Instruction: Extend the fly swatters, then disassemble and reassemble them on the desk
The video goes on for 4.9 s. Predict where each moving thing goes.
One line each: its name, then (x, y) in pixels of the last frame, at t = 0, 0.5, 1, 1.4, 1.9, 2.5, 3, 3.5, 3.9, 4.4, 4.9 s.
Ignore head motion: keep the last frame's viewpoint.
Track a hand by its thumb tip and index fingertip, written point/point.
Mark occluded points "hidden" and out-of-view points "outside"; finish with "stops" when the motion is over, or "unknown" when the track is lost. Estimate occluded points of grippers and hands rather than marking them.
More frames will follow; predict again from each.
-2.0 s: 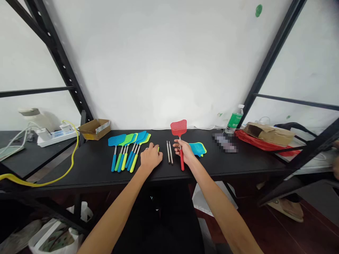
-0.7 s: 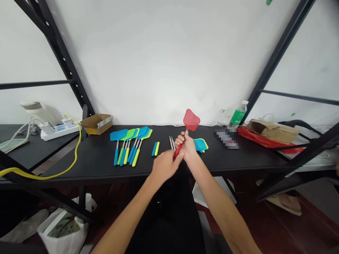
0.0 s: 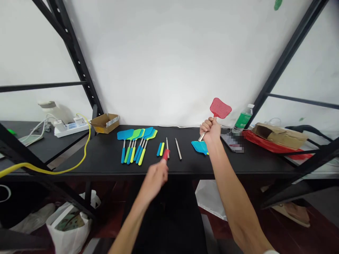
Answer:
red swatter head: (220, 108) (187, 121) (175, 128) (146, 127) (166, 134) (200, 145) (204, 145) stops
red handle grip: (166, 155) (158, 146) (157, 149) stops
metal telescopic rod: (204, 133) (191, 155) (187, 177) (185, 165) (179, 149) (179, 149) (179, 149) (179, 149) hidden hidden hidden
yellow swatter head: (155, 133) (155, 133) (155, 133) (155, 133) (155, 133) (155, 133) (185, 125) (206, 115) (172, 128) (122, 127) (142, 133)
yellow handle grip: (142, 157) (142, 157) (142, 157) hidden hidden hidden (173, 152) (158, 150) (157, 145) (155, 147) (155, 147)
metal telescopic rod: (146, 144) hidden hidden hidden hidden hidden (177, 142) (198, 145) (183, 163) (172, 173) hidden
left hand: (165, 158)/(165, 173) (159, 147)/(156, 148) (171, 144)/(178, 149) (154, 133)/(156, 135) (171, 143)/(173, 149) (145, 153)/(140, 155) (171, 158)/(168, 159) (159, 154)/(161, 157) (159, 145)/(160, 145) (140, 136)/(143, 137) (152, 145)/(154, 147)
right hand: (212, 117)/(210, 121) (188, 135)/(187, 140) (172, 149)/(176, 156) (171, 146)/(173, 152) (179, 138)/(180, 135) (205, 144)/(205, 142) (177, 134)/(176, 136) (202, 122)/(199, 127) (176, 140)/(177, 144) (160, 146)/(161, 153) unknown

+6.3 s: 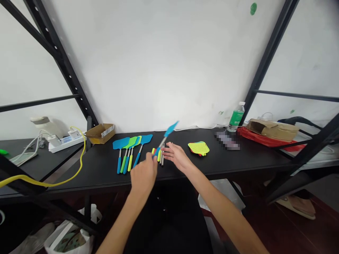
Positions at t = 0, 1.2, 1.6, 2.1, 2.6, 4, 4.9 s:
blue swatter head: (171, 129) (168, 132) (148, 139) (112, 134) (135, 140) (199, 147) (199, 147)
blue handle grip: (157, 152) (148, 155) stops
metal telescopic rod: (162, 143) (180, 168) (170, 181) (167, 159) (164, 153) stops
blue swatter head: (147, 139) (147, 139) (147, 139) (147, 139) hidden (184, 126) (188, 117)
blue handle grip: (136, 161) (136, 161) (136, 161) (136, 161) hidden (169, 157) (140, 152)
metal telescopic rod: (141, 148) (141, 148) (141, 148) (141, 148) hidden (176, 143) (189, 150)
left hand: (155, 159)/(151, 160) (155, 153)/(154, 156) (157, 148)/(157, 159) (123, 141)/(123, 150) (145, 148)/(144, 158) (167, 165)/(163, 167) (141, 159)/(139, 168)
right hand: (171, 142)/(168, 144) (171, 143)/(172, 148) (155, 152)/(157, 161) (162, 144)/(162, 142) (162, 141)/(161, 137) (175, 134)/(174, 137) (190, 127)/(188, 131)

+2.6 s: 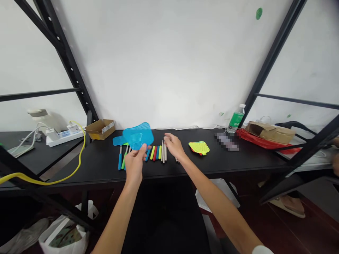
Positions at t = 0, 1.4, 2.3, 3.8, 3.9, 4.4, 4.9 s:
blue swatter head: (138, 136) (201, 146) (201, 146) (201, 146) (201, 146) hidden hidden
blue swatter head: hidden (187, 124) (192, 116) (144, 142) (154, 143) (198, 145) (200, 146)
blue handle grip: hidden (171, 154) (142, 149) hidden hidden (146, 154) (146, 154)
metal telescopic rod: hidden (178, 141) (191, 148) (167, 154) (167, 154) (167, 154) hidden
yellow swatter head: (141, 136) (141, 136) (141, 136) (141, 136) (141, 136) (141, 136) (182, 128)
yellow handle grip: (133, 159) (133, 159) (133, 159) (133, 159) (133, 159) (133, 155) (170, 153)
metal telescopic rod: hidden (134, 147) (134, 147) (134, 147) (134, 147) (133, 147) (174, 144)
left hand: (148, 144)/(147, 154) (169, 162)/(165, 165) (143, 156)/(141, 165) (156, 150)/(160, 156) (165, 153)/(168, 162) (135, 159)/(129, 163) (167, 159)/(162, 165)
right hand: (165, 139)/(163, 135) (177, 132)/(177, 135) (193, 126)/(191, 130) unknown

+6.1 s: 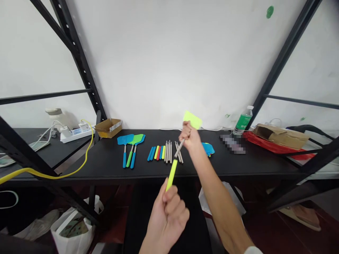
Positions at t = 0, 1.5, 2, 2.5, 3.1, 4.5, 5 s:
yellow swatter head: (192, 120) (137, 139) (143, 143) (201, 142) (200, 147) (204, 146) (204, 146)
yellow handle grip: (172, 175) hidden hidden (147, 153) stops
metal telescopic rod: (180, 146) (173, 156) (173, 154) stops
blue swatter head: (143, 138) (143, 138) (143, 138) (143, 138) (143, 138) (191, 121) (190, 125)
blue handle grip: (133, 160) hidden hidden hidden (138, 156) (182, 160) (149, 147)
metal telescopic rod: (135, 148) (135, 148) (135, 148) (135, 148) (138, 148) (185, 139) (190, 157)
left hand: (165, 178)/(166, 199) (146, 149)/(149, 152) (153, 154)/(156, 157) (137, 155)/(134, 156) (139, 159)/(134, 161) (178, 169)/(181, 182) (148, 150)/(145, 152)
right hand: (189, 120)/(188, 124) (170, 143)/(171, 136) (169, 140)/(167, 138) (203, 139)/(204, 133) (205, 142)/(205, 141) (189, 124)/(189, 127) (188, 139)/(186, 138)

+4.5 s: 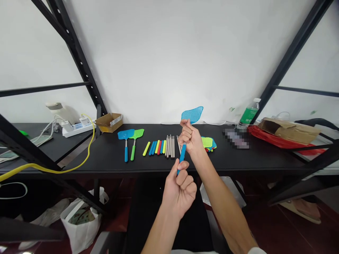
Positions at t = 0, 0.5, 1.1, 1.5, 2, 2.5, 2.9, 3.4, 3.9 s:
blue swatter head: (192, 115) (191, 119) (153, 135) (114, 135) (125, 143) (186, 134) (202, 140) (206, 141) (206, 141)
blue handle grip: (182, 155) (149, 142) (149, 146) stops
metal telescopic rod: (186, 134) (190, 152) (179, 179) (181, 150) (177, 147) (177, 148) (177, 148) hidden hidden
green swatter head: (138, 133) (138, 133) (138, 133) (138, 133) (138, 133) (138, 133) (138, 133) (170, 118) (197, 124)
green handle grip: (133, 153) (133, 153) (133, 153) hidden hidden hidden hidden (158, 143) (183, 154)
metal telescopic rod: (135, 142) (135, 142) (135, 142) (135, 142) (135, 142) (135, 142) (135, 142) (162, 134) (188, 143)
left hand: (178, 165)/(181, 178) (148, 145)/(146, 147) (165, 144)/(172, 150) (130, 140)/(136, 144) (142, 148)/(148, 153) (152, 147)/(151, 152) (137, 150)/(130, 152) (156, 149)/(153, 151) (182, 158)/(183, 159)
right hand: (190, 119)/(190, 121) (189, 133)/(188, 133) (163, 151)/(166, 157) (174, 137)/(175, 132) (175, 139)/(174, 135) (192, 134)/(194, 126) (209, 141)/(210, 137) (190, 134)/(187, 135) (193, 131)/(189, 133)

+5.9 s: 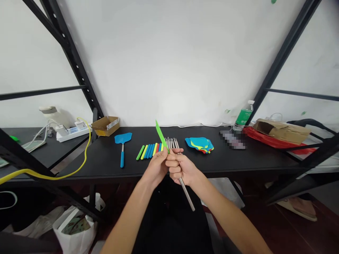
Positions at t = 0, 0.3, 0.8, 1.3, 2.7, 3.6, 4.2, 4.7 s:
green swatter head: (161, 134) (159, 119) (193, 133) (201, 135) stops
metal telescopic rod: (184, 187) (196, 180) (214, 157) (208, 154) hidden hidden (182, 148) (182, 148)
blue swatter head: (123, 138) (123, 138) (123, 138) (123, 138) (184, 119) (162, 128) (125, 133) (140, 145)
blue handle grip: (122, 159) (122, 159) (122, 159) (122, 159) (172, 148) hidden hidden hidden
metal telescopic rod: (122, 147) (122, 147) (122, 147) (122, 147) (174, 137) (186, 170) (193, 176) (185, 152)
left hand: (168, 145)/(177, 151) (169, 128)/(172, 133) (193, 138)/(190, 145) (196, 149)/(188, 159) (174, 147)/(173, 156) (146, 148)/(151, 146) (143, 145)/(145, 145) (153, 158)/(155, 159)
right hand: (167, 148)/(174, 157) (183, 143)/(187, 154) (209, 128)/(211, 128) (201, 132)/(200, 129) (174, 121)/(174, 129) (172, 143)/(176, 149) (179, 150)/(181, 158) (180, 144)/(181, 135)

